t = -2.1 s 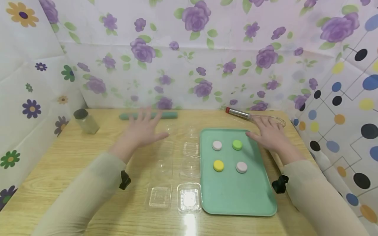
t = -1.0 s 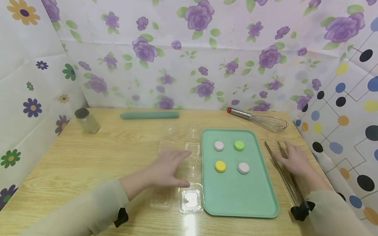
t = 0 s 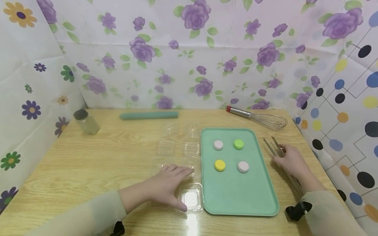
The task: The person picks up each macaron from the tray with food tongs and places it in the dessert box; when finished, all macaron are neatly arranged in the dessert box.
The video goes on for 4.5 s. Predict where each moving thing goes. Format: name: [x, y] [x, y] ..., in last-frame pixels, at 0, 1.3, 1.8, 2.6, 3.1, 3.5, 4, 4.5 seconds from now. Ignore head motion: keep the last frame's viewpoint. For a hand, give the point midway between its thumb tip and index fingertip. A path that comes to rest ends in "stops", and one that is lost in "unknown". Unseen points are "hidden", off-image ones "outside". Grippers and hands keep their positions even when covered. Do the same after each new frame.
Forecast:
metal food tongs: [290, 174] [286, 171] [280, 169] [244, 181] [236, 184] [235, 185] [235, 186] [238, 185]
pale pink macaron: [243, 167] [243, 166] [236, 164] [203, 187] [196, 193] [195, 195] [194, 197] [194, 198]
left hand: [188, 186] [186, 193] stops
right hand: [271, 149] [250, 168] [244, 166] [212, 186] [206, 191] [205, 193] [205, 193] [208, 190]

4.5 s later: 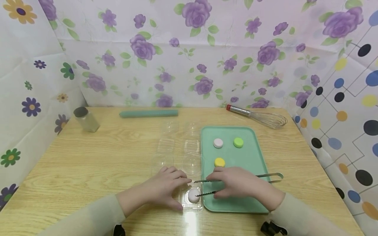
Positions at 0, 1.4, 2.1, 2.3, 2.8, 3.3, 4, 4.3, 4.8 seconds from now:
metal food tongs: [238, 183] [278, 158] [277, 157] [275, 154] [253, 155] [229, 164] [205, 178] [202, 178] [201, 178]
green macaron: [238, 142] [238, 142] [237, 142] [234, 140] [210, 146] [186, 165] [163, 188] [160, 191] [161, 192]
left hand: [185, 192] [159, 191] stops
right hand: [208, 188] [245, 146] [243, 147] [240, 146] [219, 150] [196, 165] [175, 185] [172, 187] [172, 188]

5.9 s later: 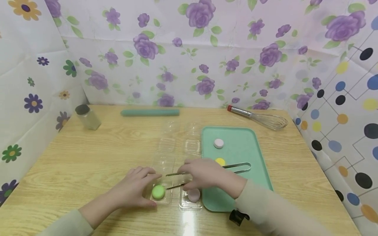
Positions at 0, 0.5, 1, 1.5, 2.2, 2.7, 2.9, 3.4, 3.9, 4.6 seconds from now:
metal food tongs: [209, 174] [244, 165] [261, 165] [265, 167] [263, 169] [261, 163] [256, 159] [236, 146] [229, 145] [229, 144]
yellow macaron: [220, 162] [220, 162] [220, 162] [220, 162] [220, 163] [218, 156] [214, 150] [197, 141] [193, 143] [193, 144]
left hand: [158, 188] [164, 178] [172, 161] [182, 142] [187, 137] stops
right hand: [179, 179] [210, 165] [227, 162] [230, 164] [229, 165] [227, 159] [223, 154] [206, 144] [201, 146] [201, 145]

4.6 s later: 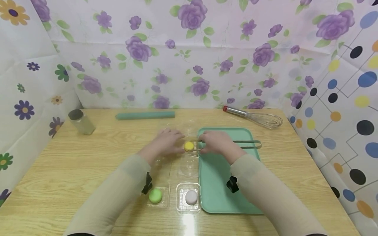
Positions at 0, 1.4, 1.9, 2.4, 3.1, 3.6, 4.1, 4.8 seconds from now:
metal food tongs: [226, 145] [257, 149] [255, 151] [251, 149] [213, 142] [200, 142] [197, 143] [197, 143]
pale pink macaron: [215, 144] [215, 144] [215, 144] [212, 139] [176, 138] [164, 141] [163, 143] [163, 145]
left hand: [183, 142] [159, 139] stops
right hand: [198, 147] [226, 145] [223, 147] [220, 143] [186, 140] [173, 143] [173, 145] [172, 146]

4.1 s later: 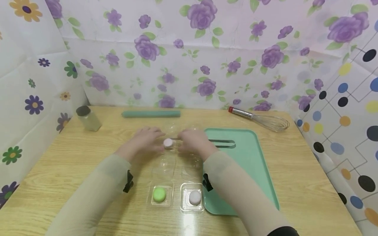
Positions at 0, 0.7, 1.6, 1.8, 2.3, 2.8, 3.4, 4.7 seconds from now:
metal food tongs: [203, 143] [202, 144] [219, 147] [231, 149] [256, 152] [279, 161] [296, 176] [300, 178]
left hand: [164, 140] [164, 140] [164, 140] [164, 140] [165, 138] [168, 134] [173, 133] [181, 131]
right hand: [178, 145] [177, 145] [191, 143] [201, 143] [227, 142] [251, 143] [269, 151] [240, 136]

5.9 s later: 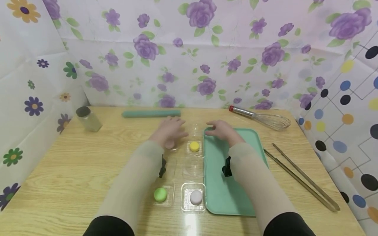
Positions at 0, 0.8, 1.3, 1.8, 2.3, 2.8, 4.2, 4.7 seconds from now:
left hand: [185, 127] [186, 126] [186, 122] [187, 123] [188, 122] [190, 123] [191, 130] [189, 136]
right hand: [203, 128] [201, 128] [201, 120] [201, 117] [202, 116] [202, 119] [199, 129] [198, 137]

